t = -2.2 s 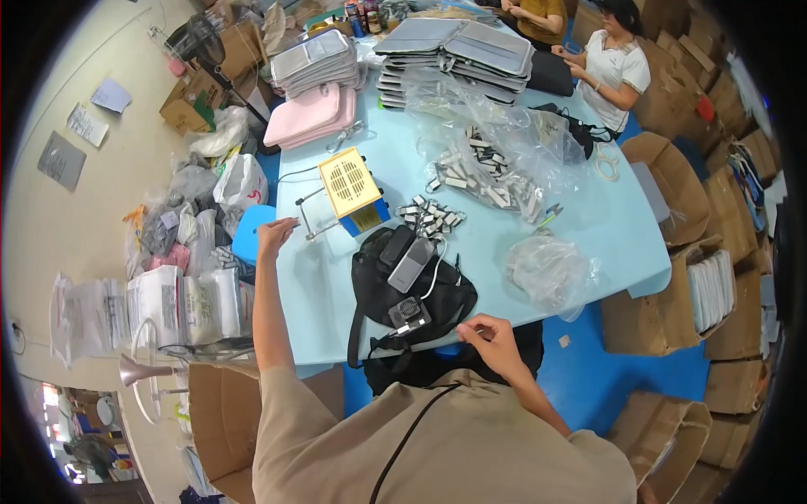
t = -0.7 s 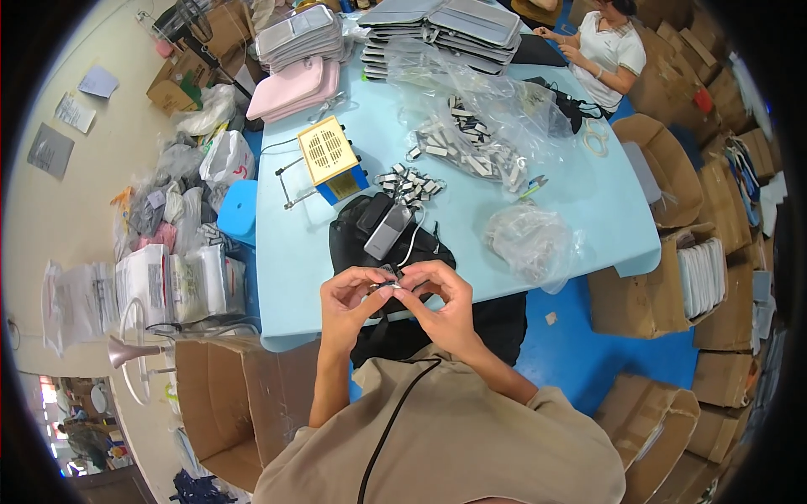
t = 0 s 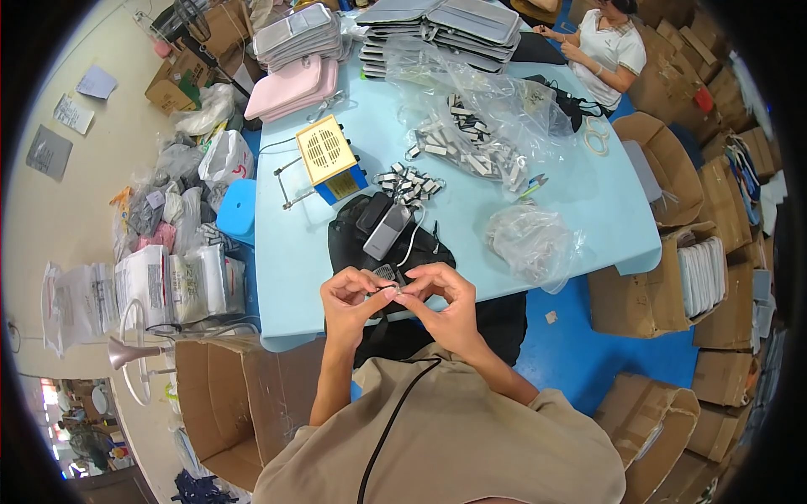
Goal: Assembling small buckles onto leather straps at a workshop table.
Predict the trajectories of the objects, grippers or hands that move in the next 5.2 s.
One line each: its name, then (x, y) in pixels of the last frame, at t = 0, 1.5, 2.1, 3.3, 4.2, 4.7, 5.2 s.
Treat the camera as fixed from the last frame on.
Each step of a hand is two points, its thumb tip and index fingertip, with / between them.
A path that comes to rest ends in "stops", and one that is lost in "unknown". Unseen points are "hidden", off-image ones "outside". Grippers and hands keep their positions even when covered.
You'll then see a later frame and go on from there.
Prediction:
short grey and black leather strap: (388, 289) (410, 175) hidden hidden hidden hidden hidden
short grey and black leather strap: hidden hidden hidden (466, 289) (452, 298) stops
small metal buckle: hidden hidden hidden (477, 292) (458, 299) (436, 301) (440, 301)
left hand: (390, 292)/(371, 293) (416, 177)/(410, 170) (453, 128)/(453, 125) (455, 290)/(449, 281) (451, 310)/(446, 295) (444, 305)/(437, 296) (447, 309)/(451, 298)
right hand: (401, 297)/(409, 276) (519, 271)/(523, 262) (511, 257)/(512, 249) (475, 303)/(480, 293) (457, 306)/(455, 296) (455, 310)/(453, 298) (457, 308)/(458, 303)

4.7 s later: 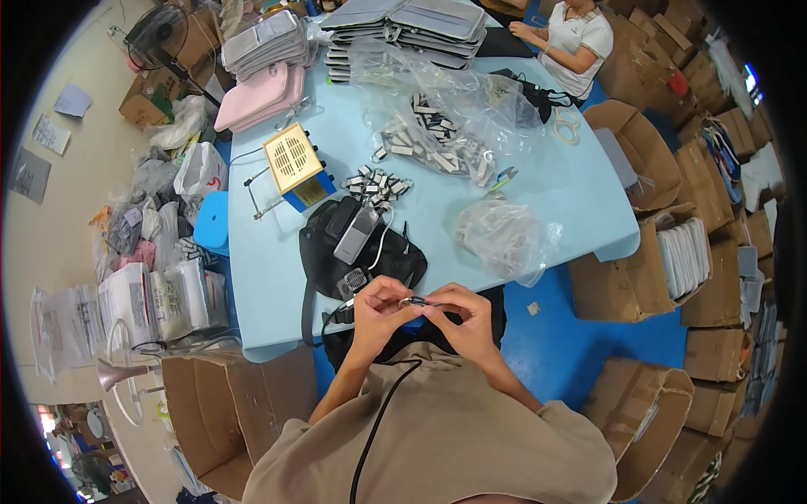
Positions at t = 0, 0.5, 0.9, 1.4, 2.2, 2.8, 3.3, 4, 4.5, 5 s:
short grey and black leather strap: (415, 301) (419, 301) (417, 298) (414, 294) (234, 197) (249, 198) (250, 197) (251, 199) (251, 199) (244, 219)
left hand: (416, 304)/(408, 296) (419, 309)/(422, 297) (418, 306)/(420, 294) (415, 301)/(415, 289) (238, 197)/(233, 192) (251, 197)/(248, 195) (252, 197)/(248, 196) (251, 197)/(246, 195) (253, 197)/(246, 195) (250, 221)/(245, 217)
right hand: (427, 309)/(423, 297) (428, 307)/(429, 302) (430, 306)/(429, 300) (428, 301)/(428, 291) (431, 294)/(429, 289) (425, 289)/(425, 285) unknown

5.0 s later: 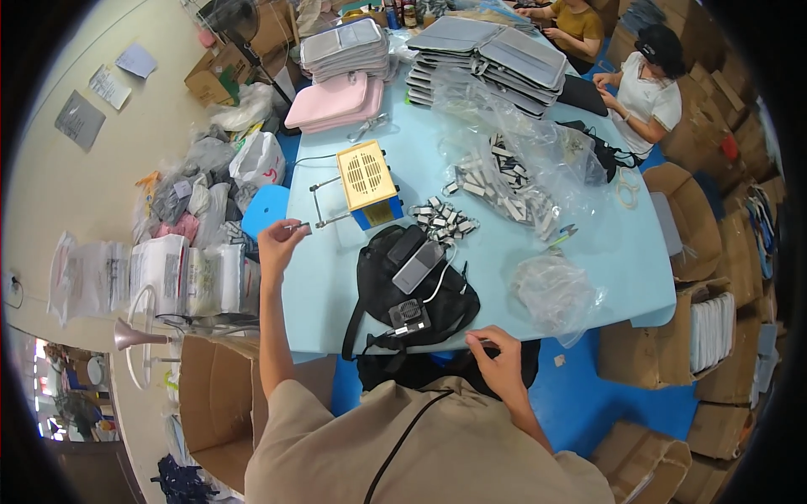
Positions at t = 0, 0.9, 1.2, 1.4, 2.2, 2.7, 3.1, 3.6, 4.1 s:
short grey and black leather strap: (299, 227) (389, 314) (397, 315) (405, 318) (418, 321) (440, 331) (446, 247) hidden hidden
left hand: (305, 230)/(300, 225) (389, 319)/(383, 307) (398, 322)/(392, 309) (405, 322)/(405, 311) (419, 324)/(418, 317) (444, 334)/(445, 329) (454, 253)/(452, 247) (508, 163)/(507, 159) (495, 160)/(487, 154)
right hand: (470, 337)/(470, 333) (405, 327)/(413, 301) (408, 328)/(417, 307) (413, 329)/(421, 308) (423, 329)/(435, 309) (449, 339)/(452, 329) (546, 314)/(544, 312) (534, 292)/(536, 282) (538, 294)/(539, 287)

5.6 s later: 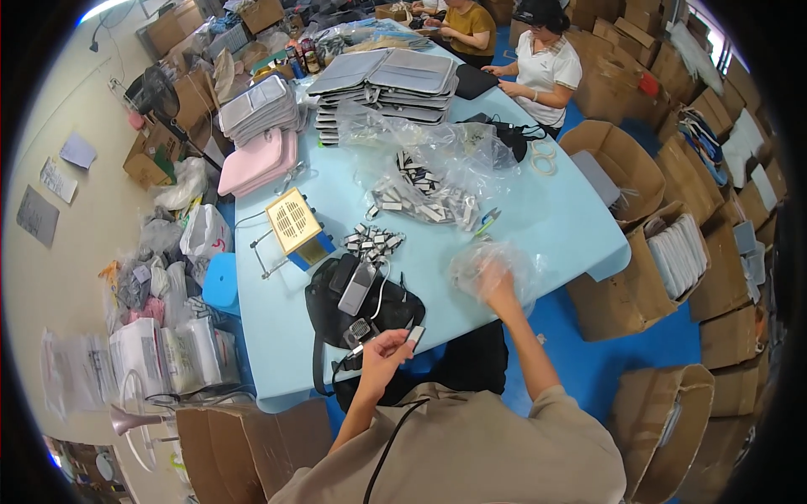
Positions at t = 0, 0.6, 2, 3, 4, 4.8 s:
short grey and black leather strap: (415, 336) (440, 341) (431, 338) (432, 346) (425, 341) (420, 338)
small metal buckle: hidden (492, 311) (436, 336) (442, 332) (418, 335) (414, 336)
left hand: (412, 344)/(411, 335) (437, 342)/(438, 335) (431, 341)/(427, 340) (418, 345)/(424, 329) (420, 342)/(414, 341) (423, 344)/(417, 330)
right hand: (480, 272)/(480, 265) (496, 311)/(496, 297) (435, 341)/(441, 327) (439, 337)/(440, 331) (434, 341)/(433, 335) (431, 344)/(429, 335)

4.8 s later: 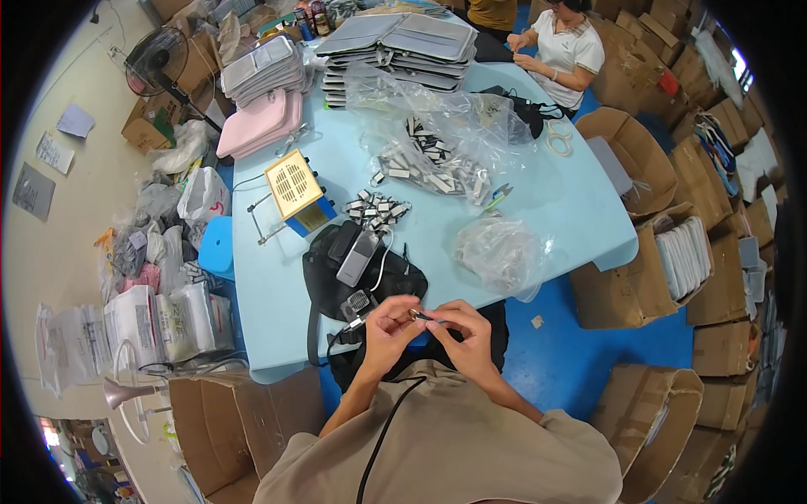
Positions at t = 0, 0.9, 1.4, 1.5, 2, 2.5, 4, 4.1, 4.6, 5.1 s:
short grey and black leather strap: (420, 316) (419, 319) (420, 318) (415, 317) (234, 228) (253, 226) stops
left hand: (423, 322)/(417, 307) (423, 326)/(421, 315) (423, 326)/(426, 314) (415, 323)/(417, 311) (235, 230)/(234, 227) (251, 224)/(251, 225) stops

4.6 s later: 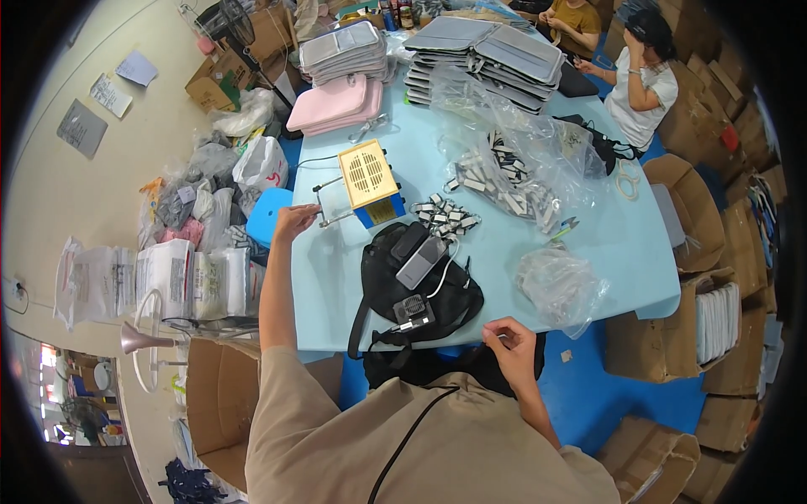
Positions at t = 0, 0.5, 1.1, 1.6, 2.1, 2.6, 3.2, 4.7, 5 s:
short grey and black leather strap: (317, 208) (318, 207) (295, 234) (337, 267) (379, 287) (415, 306) (430, 314) hidden hidden
left hand: (317, 207)/(316, 206) (319, 206)/(318, 206) (298, 235)/(296, 230) (335, 268)/(334, 258) (391, 295)/(384, 273) (417, 313)/(408, 301) (434, 319)/(424, 313) (500, 163)/(494, 157) (497, 155)/(491, 154)
right hand: (485, 333)/(486, 329) (486, 333)/(488, 329) (477, 336)/(479, 332) (468, 338)/(468, 334) (424, 325)/(434, 300) (425, 320)/(437, 301) (438, 321)/(450, 308) (539, 292)/(543, 278) (539, 287)/(540, 283)

